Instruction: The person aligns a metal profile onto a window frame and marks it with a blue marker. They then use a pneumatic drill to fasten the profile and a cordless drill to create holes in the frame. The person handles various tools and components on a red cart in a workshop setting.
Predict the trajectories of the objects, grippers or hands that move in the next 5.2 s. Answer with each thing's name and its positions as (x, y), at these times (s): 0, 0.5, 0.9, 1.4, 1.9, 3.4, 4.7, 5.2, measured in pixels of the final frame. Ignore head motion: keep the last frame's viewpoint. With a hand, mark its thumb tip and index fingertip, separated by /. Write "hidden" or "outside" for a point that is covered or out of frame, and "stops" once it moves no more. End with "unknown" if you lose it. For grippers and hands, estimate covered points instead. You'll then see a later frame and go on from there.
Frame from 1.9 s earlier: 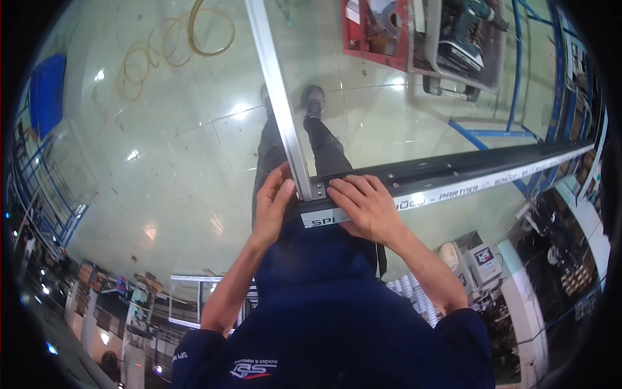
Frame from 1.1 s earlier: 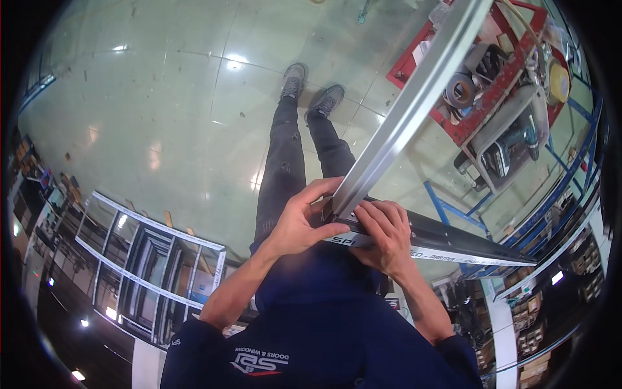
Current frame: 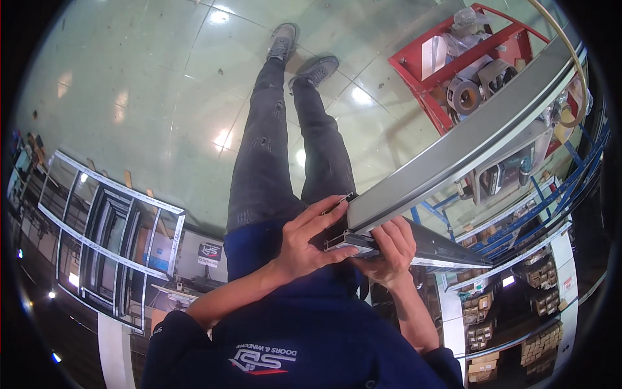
silver aluminium profile: (478, 141) (470, 142) (457, 136) (409, 127) (350, 82) (330, 38) (328, 72) (466, 130)
left hand: (356, 253)/(342, 202) (354, 254)/(343, 217) (351, 256)/(340, 217) (344, 246)/(331, 188) (349, 246)/(352, 198) (348, 247)/(347, 207) (326, 261)/(309, 230) (347, 256)/(330, 219)
right hand: (356, 246)/(369, 219) (354, 249)/(368, 220) (357, 257)/(368, 218) (356, 257)/(367, 217) (364, 239)/(367, 221) (380, 255)/(383, 251) (362, 246)/(360, 234) (356, 246)/(367, 226)

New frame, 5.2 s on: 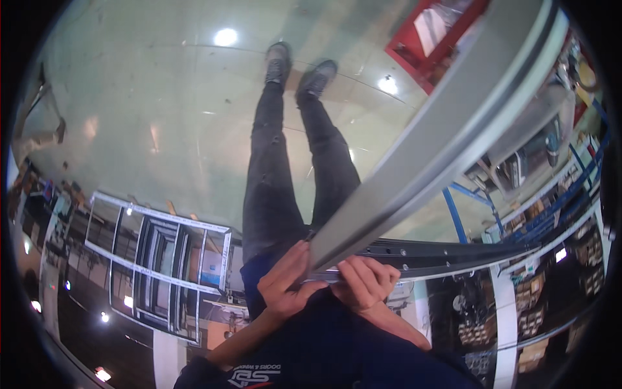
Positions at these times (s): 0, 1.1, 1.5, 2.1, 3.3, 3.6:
silver aluminium profile: (457, 122) (368, 119) (272, 90) (231, 80) (313, 33) outside
left hand: (329, 284)/(305, 251) (320, 287)/(298, 251) (314, 291)/(289, 261) (311, 287)/(285, 259) (315, 263)/(303, 240) (311, 258)/(304, 239)

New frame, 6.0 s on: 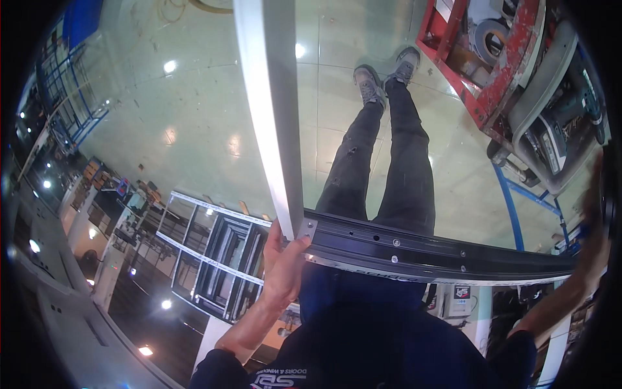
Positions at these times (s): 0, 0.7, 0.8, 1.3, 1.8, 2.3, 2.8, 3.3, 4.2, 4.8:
silver aluminium profile: (270, 88) (378, 97) (374, 92) (389, 104) (388, 111) (377, 113) (378, 110) (369, 123) (371, 115) (377, 117)
blue marker: hidden (354, 202) (357, 197) (412, 208) (357, 258) (352, 263) stops

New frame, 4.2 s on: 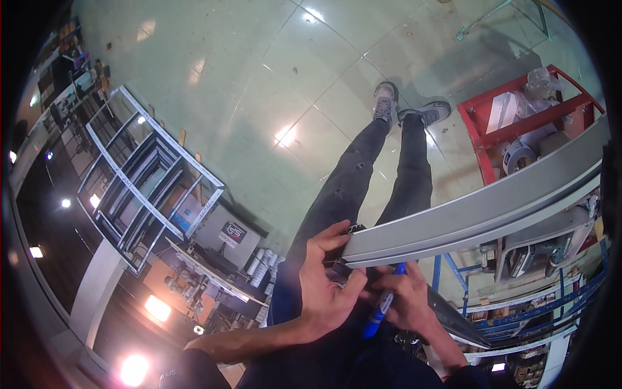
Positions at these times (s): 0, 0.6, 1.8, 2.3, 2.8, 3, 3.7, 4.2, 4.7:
silver aluminium profile: (496, 209) (493, 210) (490, 206) (488, 201) (500, 168) (480, 161) (422, 130) (427, 138) (431, 144)
blue marker: (385, 301) (384, 302) (381, 301) (380, 301) (442, 283) (435, 248) (398, 238) stops
left hand: (362, 266)/(344, 238) (359, 266)/(343, 244) (357, 264)/(347, 231) (357, 265)/(343, 238) (348, 267)/(338, 241) (346, 266)/(336, 241) (341, 265)/(330, 238) stops
right hand: (362, 296)/(379, 284) (361, 295)/(378, 285) (360, 297)/(375, 285) (361, 297)/(375, 285) (410, 279)/(412, 254) (412, 259)/(409, 246) (379, 257)/(381, 246) (382, 254)/(386, 254) (382, 254)/(388, 255)

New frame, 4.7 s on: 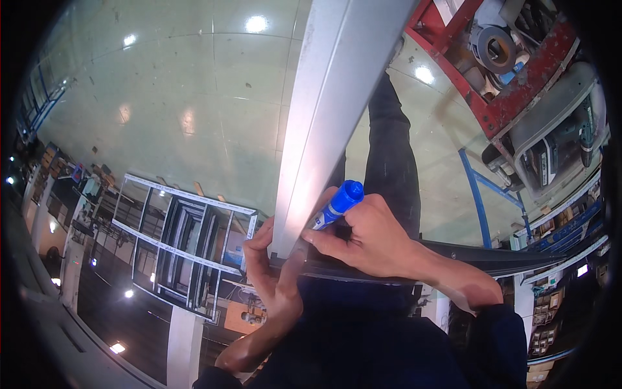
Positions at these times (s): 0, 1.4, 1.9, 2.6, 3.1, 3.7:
silver aluminium profile: (337, 88) (331, 91) (327, 91) (322, 91) (272, 88) (76, 160)
blue marker: (334, 208) (336, 212) (339, 209) (336, 215) (451, 190) (446, 191)
left hand: (297, 255)/(275, 235) (297, 255)/(274, 236) (296, 255)/(276, 235) (297, 254)/(276, 234) (296, 255)/(275, 238) (301, 258)/(270, 222)
right hand: (310, 234)/(328, 230) (312, 241)/(315, 226) (314, 236)/(320, 222) (311, 240)/(318, 224) (419, 190)/(427, 172) (425, 196)/(427, 179)

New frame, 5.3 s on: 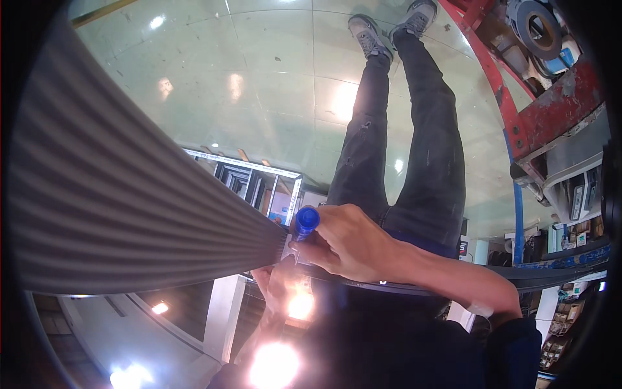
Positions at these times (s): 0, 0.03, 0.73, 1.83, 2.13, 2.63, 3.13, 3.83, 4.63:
blue marker: (305, 224) (304, 223) (447, 176) (505, 319) hidden hidden outside outside (315, 373)
left hand: (290, 256)/(272, 223) (290, 256)/(271, 222) (292, 263)/(276, 225) (288, 217)/(278, 180) (279, 247)/(276, 201) (236, 197)/(235, 178) (280, 366)/(296, 331) (214, 366)/(216, 364) (293, 363)/(289, 346)
right hand: (300, 247)/(306, 233) (300, 247)/(305, 233) (424, 183)/(425, 165) (506, 325)/(522, 309) unknown

